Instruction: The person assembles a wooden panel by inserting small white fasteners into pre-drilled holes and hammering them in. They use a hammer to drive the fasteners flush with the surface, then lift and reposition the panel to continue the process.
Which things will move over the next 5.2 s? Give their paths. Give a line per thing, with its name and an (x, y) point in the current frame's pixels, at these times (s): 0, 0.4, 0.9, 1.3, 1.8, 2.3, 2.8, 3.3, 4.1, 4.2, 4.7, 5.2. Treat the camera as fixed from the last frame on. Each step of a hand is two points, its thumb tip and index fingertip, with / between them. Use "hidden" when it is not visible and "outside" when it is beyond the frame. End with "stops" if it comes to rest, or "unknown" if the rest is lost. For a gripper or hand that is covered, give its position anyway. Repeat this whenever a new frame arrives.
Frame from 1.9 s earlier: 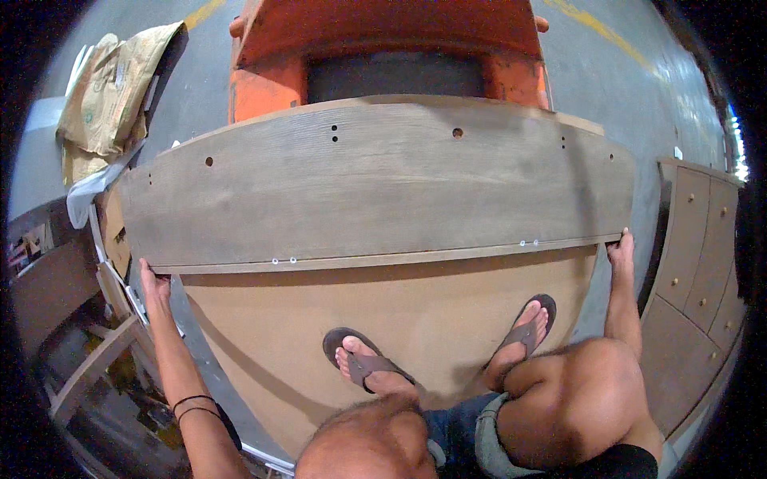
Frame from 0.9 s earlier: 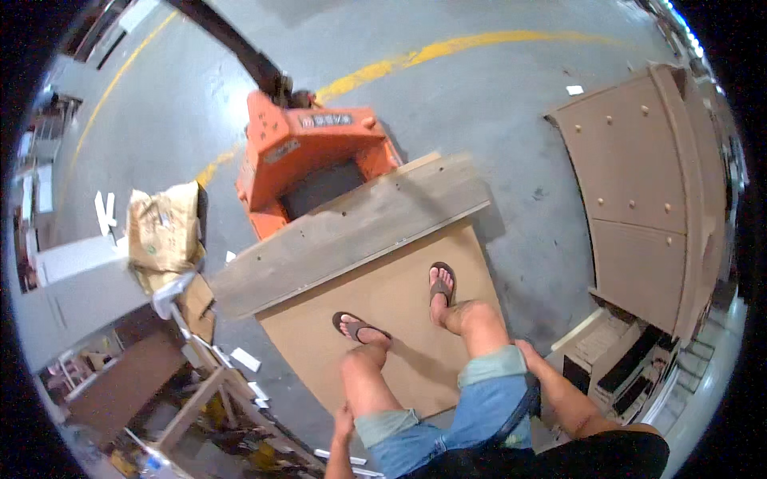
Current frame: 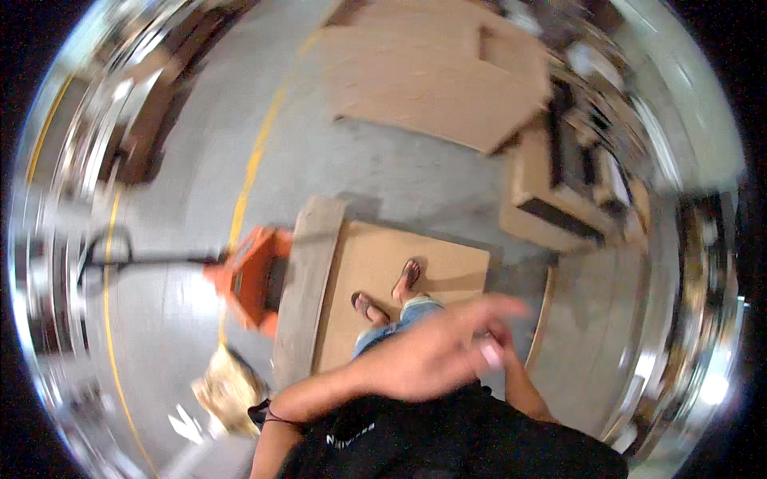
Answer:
small stack of grey drilled panels: hidden (597, 349) (597, 349) (597, 349) (597, 349) (589, 366) (593, 356) (597, 357) (588, 357) (606, 364) stops
left hand: (450, 336)/(458, 309) (582, 453)/(597, 428) (597, 313)/(592, 309) (551, 300)/(546, 302) (609, 311)/(603, 313) stops
right hand: (488, 334)/(488, 329) (457, 386)/(454, 385) (493, 407)/(490, 405) (507, 412)/(504, 411) (554, 421)/(550, 423) (556, 455)/(551, 458) (549, 456)/(544, 459) (544, 457)/(538, 458) (556, 463)/(543, 464) (556, 464)/(543, 464) (546, 465)/(533, 464) (542, 467)/(527, 466)

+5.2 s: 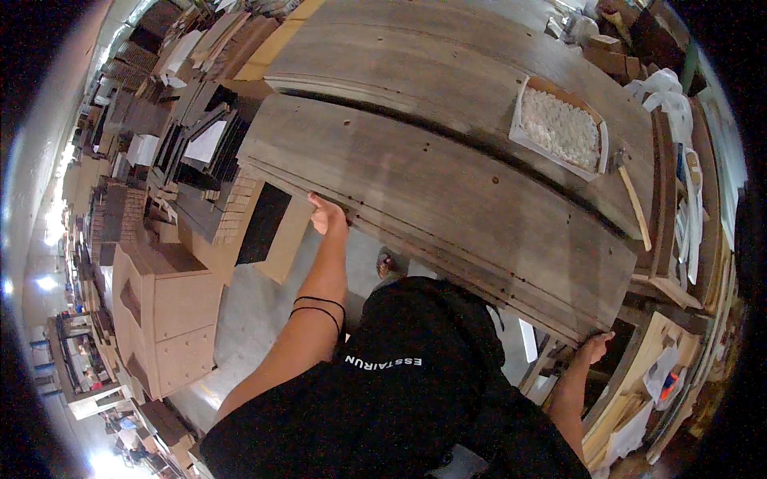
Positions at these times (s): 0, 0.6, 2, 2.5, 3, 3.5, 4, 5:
small stack of grey drilled panels: (441, 198) (460, 201) (465, 188) stops
handful of small white fasteners: hidden hidden hidden hidden (581, 125) (546, 157) (476, 218) (434, 253)
left hand: (310, 191)/(330, 211) (334, 160)/(307, 160) (350, 264)/(339, 263) (386, 321)/(384, 319) (291, 240)/(297, 237) (407, 152)/(425, 149) (473, 202)/(493, 202) (442, 234)/(454, 237)
right hand: (613, 332)/(597, 343) (615, 320)/(605, 325) (575, 146)/(587, 132) (553, 103)/(557, 92) (589, 108)/(584, 110) (595, 99)/(595, 106) (463, 204)/(470, 206) (627, 229)/(630, 231)

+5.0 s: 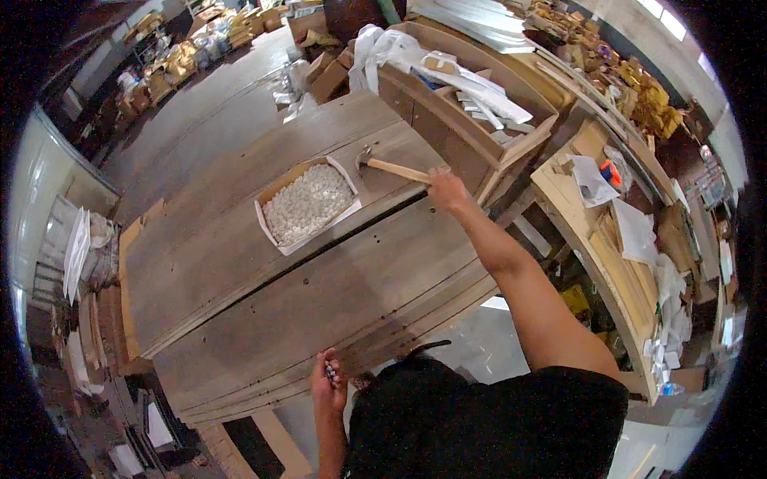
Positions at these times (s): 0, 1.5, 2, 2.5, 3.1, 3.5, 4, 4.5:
claw hammer with wooden handle: (399, 170) (448, 332) (432, 324) (421, 331) (419, 332) (445, 326) (443, 324) (440, 319)
handful of small white fasteners: (331, 372) (380, 311) (350, 336) (349, 334) (360, 329) (390, 299) (390, 304) (363, 337)
left hand: (321, 357)/(330, 350) (385, 310)/(386, 310) (348, 322)/(353, 313) (349, 323)/(351, 323) (361, 319)/(364, 314) (396, 300)/(398, 298) (389, 302)/(392, 300) (366, 324)/(372, 324)
right hand: (430, 183)/(435, 180) (460, 362)/(469, 366) (448, 354)/(456, 355) (442, 354)/(456, 356) (440, 355)/(454, 356) (460, 353)/(471, 361) (457, 352)/(468, 357) (454, 349)/(466, 355)

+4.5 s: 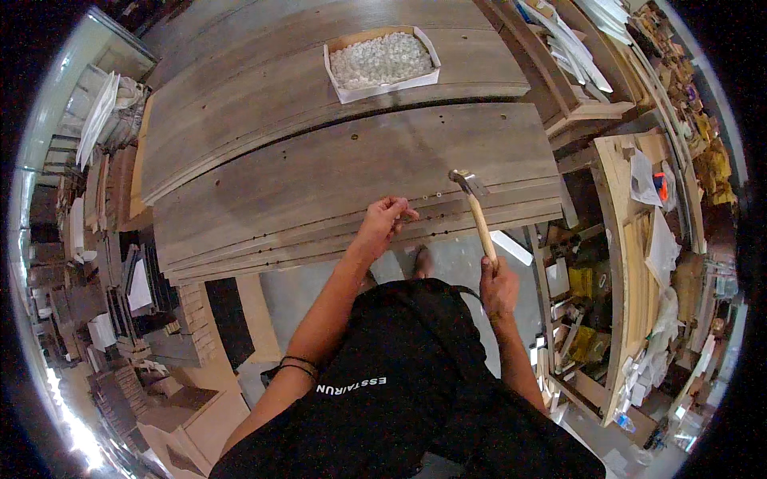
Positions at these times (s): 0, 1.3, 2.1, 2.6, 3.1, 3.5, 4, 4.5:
claw hammer with wooden handle: (481, 223) (473, 250) (464, 247) (461, 250) (482, 253) (480, 258) (487, 245) (476, 250)
handful of small white fasteners: (397, 213) (424, 215) (397, 231) (406, 225) (432, 219) (438, 216) (414, 224) (401, 235)
left hand: (405, 200)/(409, 203) (431, 213)/(428, 212) (403, 217)/(406, 224) (411, 213)/(414, 215) (438, 216)/(438, 216) (443, 215)/(439, 216) (415, 220)/(420, 217) (408, 224)/(411, 230)
right hand: (484, 260)/(491, 272) (480, 281)/(487, 291) (471, 281)/(481, 289) (473, 281)/(481, 289) (487, 288)/(494, 300) (485, 290)/(492, 303) (487, 284)/(493, 292) (477, 284)/(485, 293)

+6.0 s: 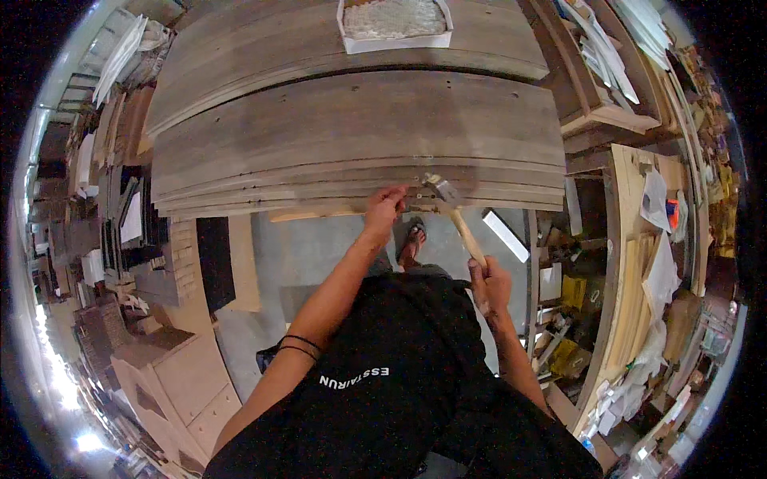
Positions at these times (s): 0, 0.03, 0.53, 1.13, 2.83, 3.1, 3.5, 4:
claw hammer with wooden handle: (463, 225) (463, 221) (462, 226) (458, 225) (474, 212) (467, 216) (469, 211) (474, 182)
handful of small white fasteners: (397, 200) (395, 200) (359, 243) (372, 235) (382, 222) stops
left hand: (404, 194)/(410, 193) (398, 195)/(404, 193) (359, 227)/(365, 229) (381, 224)/(385, 223) (375, 210)/(378, 204) (381, 208)/(387, 207) stops
right hand: (471, 262)/(479, 269) (471, 262)/(479, 269) (461, 261)/(471, 269) (465, 259)/(474, 270) (487, 247)/(497, 252) (486, 249)/(497, 253) (487, 242)/(499, 247) (486, 211)/(496, 218)

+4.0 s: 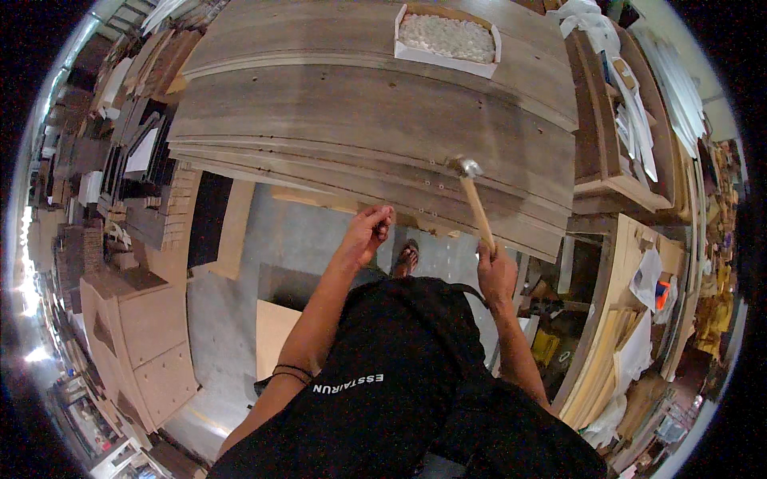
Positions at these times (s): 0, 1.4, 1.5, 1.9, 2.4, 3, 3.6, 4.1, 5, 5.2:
claw hammer with wooden handle: (478, 212) (451, 193) (430, 183) (353, 167) (329, 162) (309, 155) (310, 143) (308, 151) (324, 132) (321, 137)
handful of small white fasteners: (381, 223) (326, 195) (299, 179) (269, 140) (276, 139) (247, 167) (246, 169) (246, 163) (282, 145) (265, 160)
left hand: (385, 211)/(390, 209) (325, 182)/(330, 178) (299, 166)/(303, 162) (269, 132)/(274, 131) (277, 135)/(282, 135) (242, 152)/(252, 150) (244, 156)/(251, 156) (247, 152)/(251, 151) (279, 139)/(285, 136) (262, 152)/(267, 147)
right hand: (481, 243)/(489, 253) (458, 226)/(465, 231) (440, 217)/(449, 225) (364, 198)/(381, 201) (335, 190)/(352, 204) (323, 172)/(340, 175) (319, 168)/(338, 172) (321, 167)/(342, 171) (333, 161)/(352, 169) (324, 163)/(343, 165)

